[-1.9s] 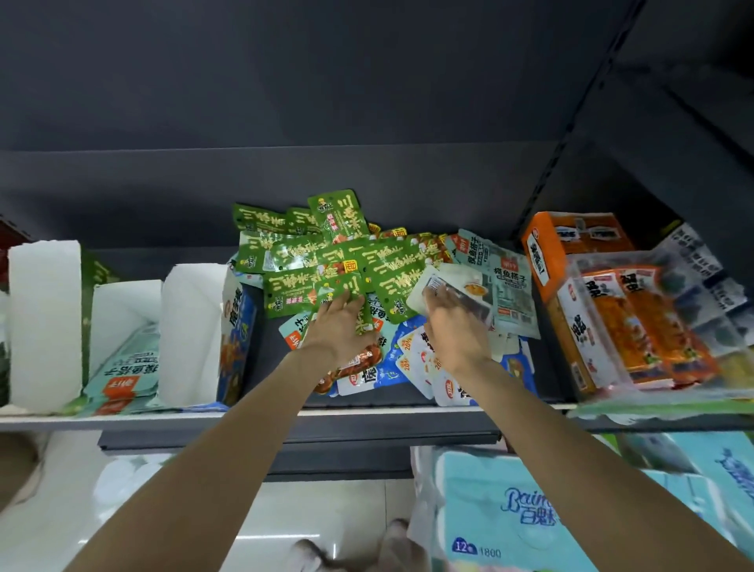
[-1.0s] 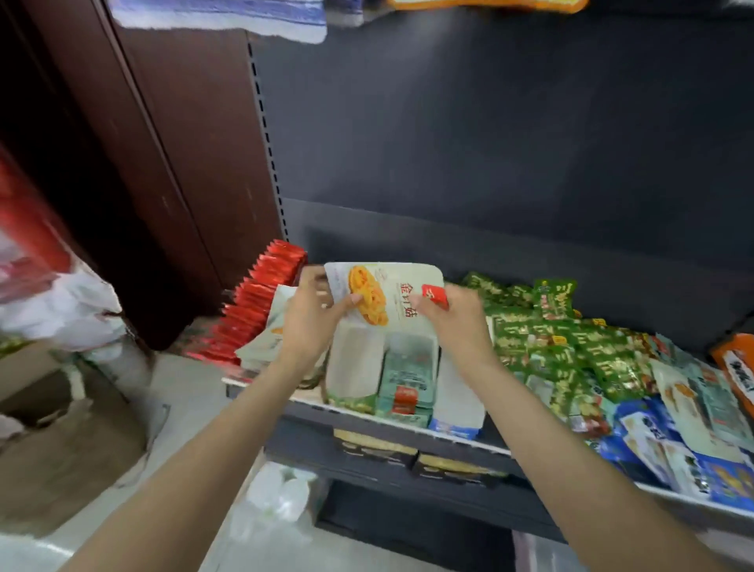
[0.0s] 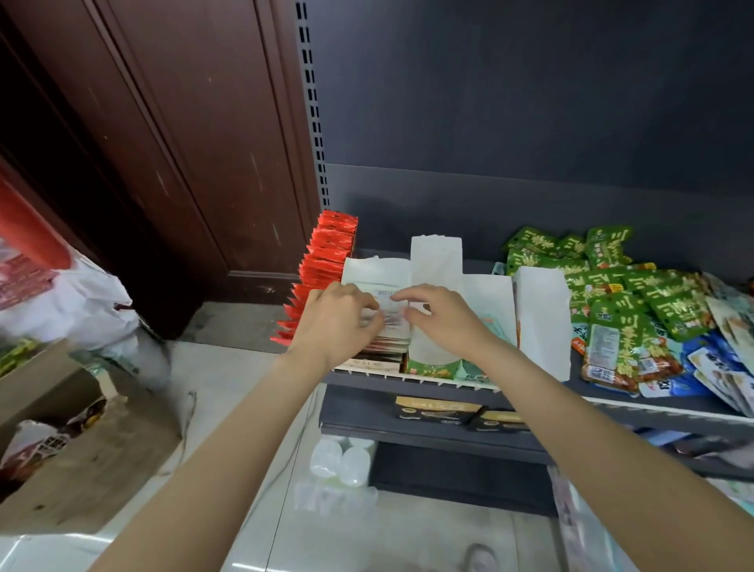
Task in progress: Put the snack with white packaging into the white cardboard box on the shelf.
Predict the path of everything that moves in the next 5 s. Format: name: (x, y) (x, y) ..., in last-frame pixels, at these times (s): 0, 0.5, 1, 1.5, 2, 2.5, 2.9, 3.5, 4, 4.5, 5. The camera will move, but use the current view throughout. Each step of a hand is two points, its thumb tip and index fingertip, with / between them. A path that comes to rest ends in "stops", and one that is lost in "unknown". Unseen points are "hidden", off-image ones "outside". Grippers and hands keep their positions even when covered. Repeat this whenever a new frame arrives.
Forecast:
white snack packet: (382, 307) (332, 313) (332, 313) (332, 313) (332, 313) hidden hidden hidden hidden hidden hidden
white snack packet: (734, 330) (734, 330) (733, 322) (719, 297) (552, 238) (375, 281) (381, 308) (351, 312) stops
white snack packet: hidden hidden hidden hidden outside outside outside outside (748, 317) (729, 285) (607, 250)
left hand: (381, 307)/(377, 301) (616, 297)/(616, 298) (657, 344)/(630, 304) (704, 286)/(706, 249) (545, 246)/(538, 257) (353, 294)/(357, 272) (365, 316)/(367, 315) (538, 267)/(535, 263) (662, 341)/(643, 291) (698, 297)/(699, 248) (561, 221)/(560, 228)
right hand: (398, 305)/(388, 296) (655, 304)/(641, 298) (723, 346)/(731, 339) outside/(751, 269) (615, 248)/(610, 242) (396, 292)/(389, 289) (407, 322)/(382, 312) (582, 301)/(569, 296) (711, 338)/(739, 313) outside (620, 271)/(628, 259)

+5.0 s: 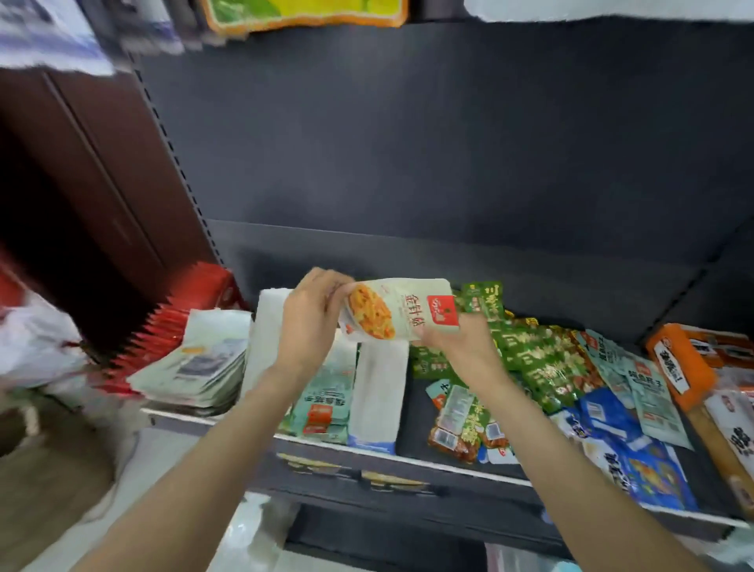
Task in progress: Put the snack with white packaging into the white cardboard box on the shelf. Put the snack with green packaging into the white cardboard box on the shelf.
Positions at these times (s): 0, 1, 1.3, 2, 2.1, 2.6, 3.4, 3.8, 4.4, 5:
white snack packet: (398, 310) (182, 371) (208, 364) (196, 361) stops
green snack packet: (459, 419) (459, 419) (459, 419) (459, 419) (459, 419) (492, 407) (404, 345) (242, 360) (243, 405) hidden
left hand: (345, 282)/(351, 288) (118, 365)/(147, 379) (172, 367)/(181, 369) (340, 349)/(355, 338) (400, 361)/(414, 349) (473, 431)/(467, 391) (387, 345)/(388, 343) (230, 352)/(227, 324) (231, 384)/(243, 382) (339, 364)/(357, 353)
right hand: (413, 331)/(413, 320) (184, 379)/(177, 361) (217, 397)/(195, 364) (396, 357)/(382, 345) (448, 373)/(438, 356) (509, 413)/(499, 371) (418, 344)/(435, 315) (267, 357)/(265, 349) (269, 406)/(272, 400) (390, 374)/(375, 361)

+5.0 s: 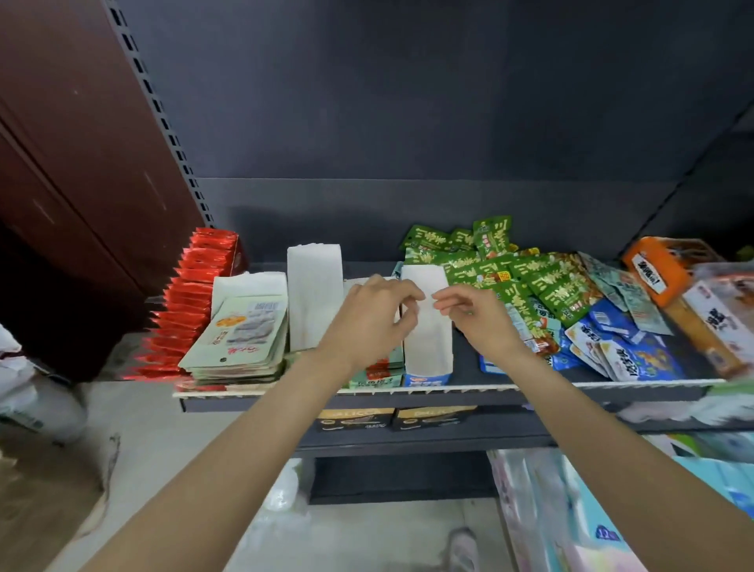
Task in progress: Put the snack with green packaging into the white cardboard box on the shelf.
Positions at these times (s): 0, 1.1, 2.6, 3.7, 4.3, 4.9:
green snack packet: (522, 316) (506, 265) (323, 358) stops
green snack packet: hidden hidden (468, 298) (482, 288) (510, 255) (362, 269)
left hand: (415, 303)/(426, 291) (487, 258)/(478, 262) (303, 338)/(308, 341) (481, 315)/(460, 284) (489, 266)/(471, 264) (346, 264)/(337, 253)
right hand: (448, 309)/(431, 300) (511, 268)/(514, 271) (347, 366)/(331, 354) (499, 297)/(489, 261) (515, 262)/(518, 251) (366, 292)/(370, 289)

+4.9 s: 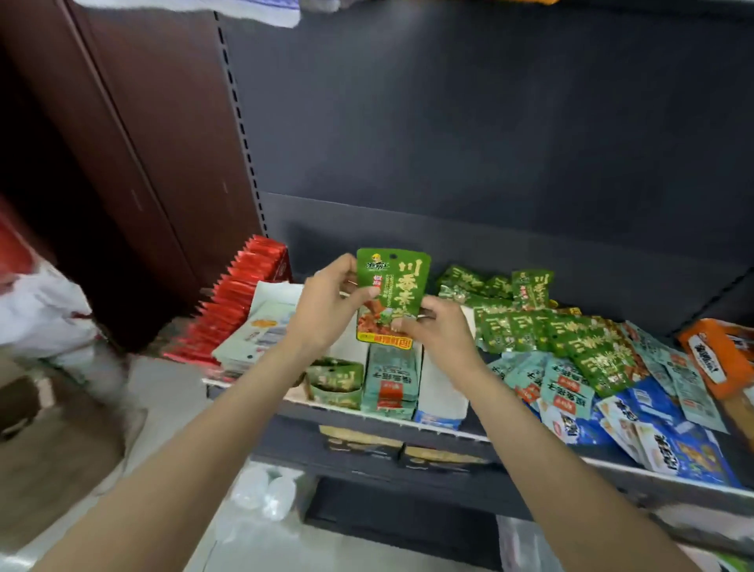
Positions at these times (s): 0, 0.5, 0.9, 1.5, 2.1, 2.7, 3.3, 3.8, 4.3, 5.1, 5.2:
green snack packet: (390, 297) (331, 343) (333, 358) (321, 361) hidden hidden hidden hidden hidden hidden hidden
green snack packet: hidden hidden hidden hidden (565, 335) (585, 317) (375, 309) (344, 351) hidden hidden hidden
green snack packet: hidden hidden hidden hidden hidden hidden hidden hidden (567, 340) (591, 342) (592, 339)
left hand: (377, 290)/(370, 278) (317, 334)/(319, 320) (324, 341)/(325, 347) (444, 316)/(450, 313) (547, 366)/(528, 326) (566, 310)/(565, 315) (359, 298)/(363, 295) (326, 339)/(333, 339) (369, 315)/(377, 321) (542, 363)/(524, 326) (539, 355)/(524, 324)
right hand: (391, 320)/(395, 318) (347, 352)/(344, 357) (349, 355)/(346, 370) (468, 323)/(452, 320) (569, 371)/(593, 323) (600, 281)/(588, 283) (390, 303)/(397, 311) (353, 352)/(352, 353) (400, 319)/(393, 329) (593, 359)/(580, 329) (585, 353)/(580, 338)

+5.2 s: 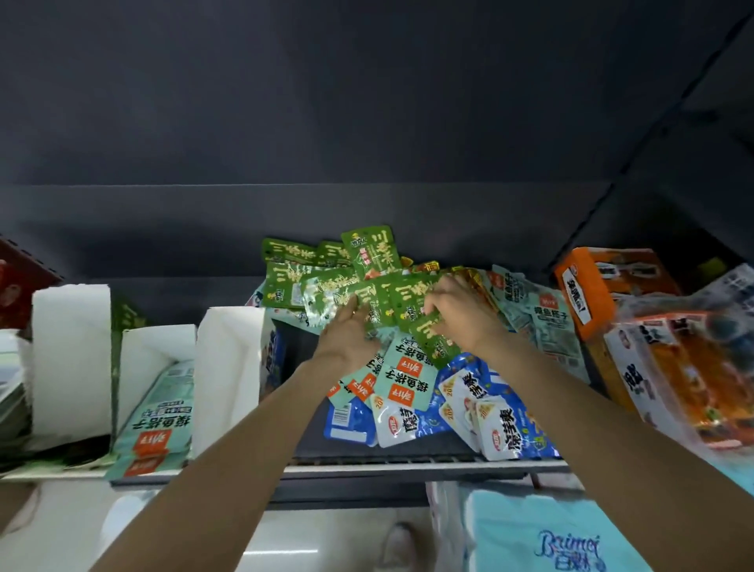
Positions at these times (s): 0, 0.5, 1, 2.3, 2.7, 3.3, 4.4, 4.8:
green snack packet: (422, 316) (295, 321) outside hidden (65, 427) (65, 427) hidden hidden
green snack packet: hidden hidden hidden hidden (381, 302) (391, 277) (43, 392) (67, 421)
left hand: (377, 338)/(365, 299) (283, 303)/(269, 314) outside (86, 395)/(119, 386) (350, 328)/(343, 290) (393, 293)/(382, 278) outside outside/(35, 395)
right hand: (430, 325)/(425, 308) (316, 279)/(333, 285) outside (141, 364)/(129, 369) (391, 313)/(402, 284) (384, 310)/(403, 243) (45, 412)/(52, 403) (58, 417)/(41, 423)

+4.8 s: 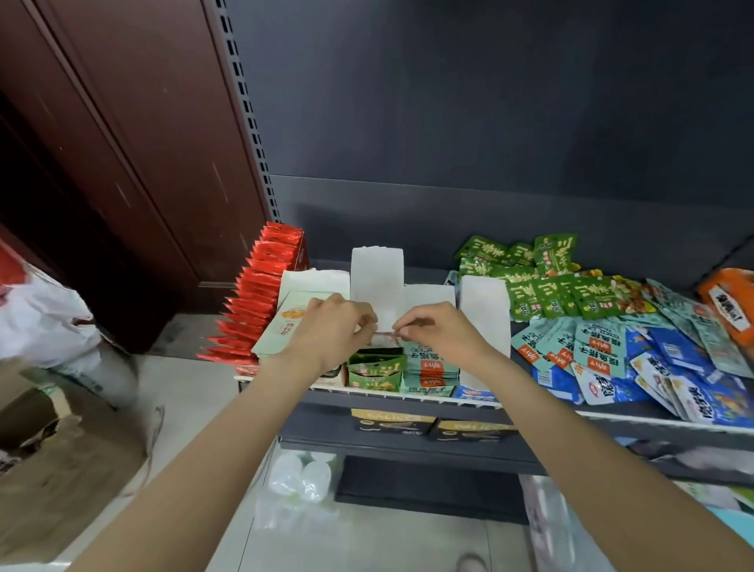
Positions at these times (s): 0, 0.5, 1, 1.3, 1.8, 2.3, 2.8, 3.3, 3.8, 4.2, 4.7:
green snack packet: hidden hidden (564, 300) (572, 293) (555, 249) (393, 276) (375, 328) (376, 338) stops
green snack packet: hidden hidden hidden hidden hidden hidden hidden hidden (564, 295) (577, 290) (554, 231)
left hand: (372, 316)/(377, 314) (542, 292)/(539, 271) (556, 329)/(532, 294) (580, 311)/(552, 288) (548, 248)/(542, 261) (384, 267)/(374, 236) (355, 310)/(357, 311) (505, 283)/(508, 271) (549, 314)/(525, 285) (565, 299)/(534, 277) (529, 231)/(532, 233)
right hand: (401, 329)/(391, 331) (564, 292)/(555, 284) (598, 315)/(586, 272) (602, 272)/(599, 270) (587, 239)/(588, 251) (408, 277)/(423, 299) (398, 329)/(386, 323) (539, 281)/(525, 275) (588, 309)/(578, 268) (592, 274)/(587, 270) (561, 233)/(569, 222)

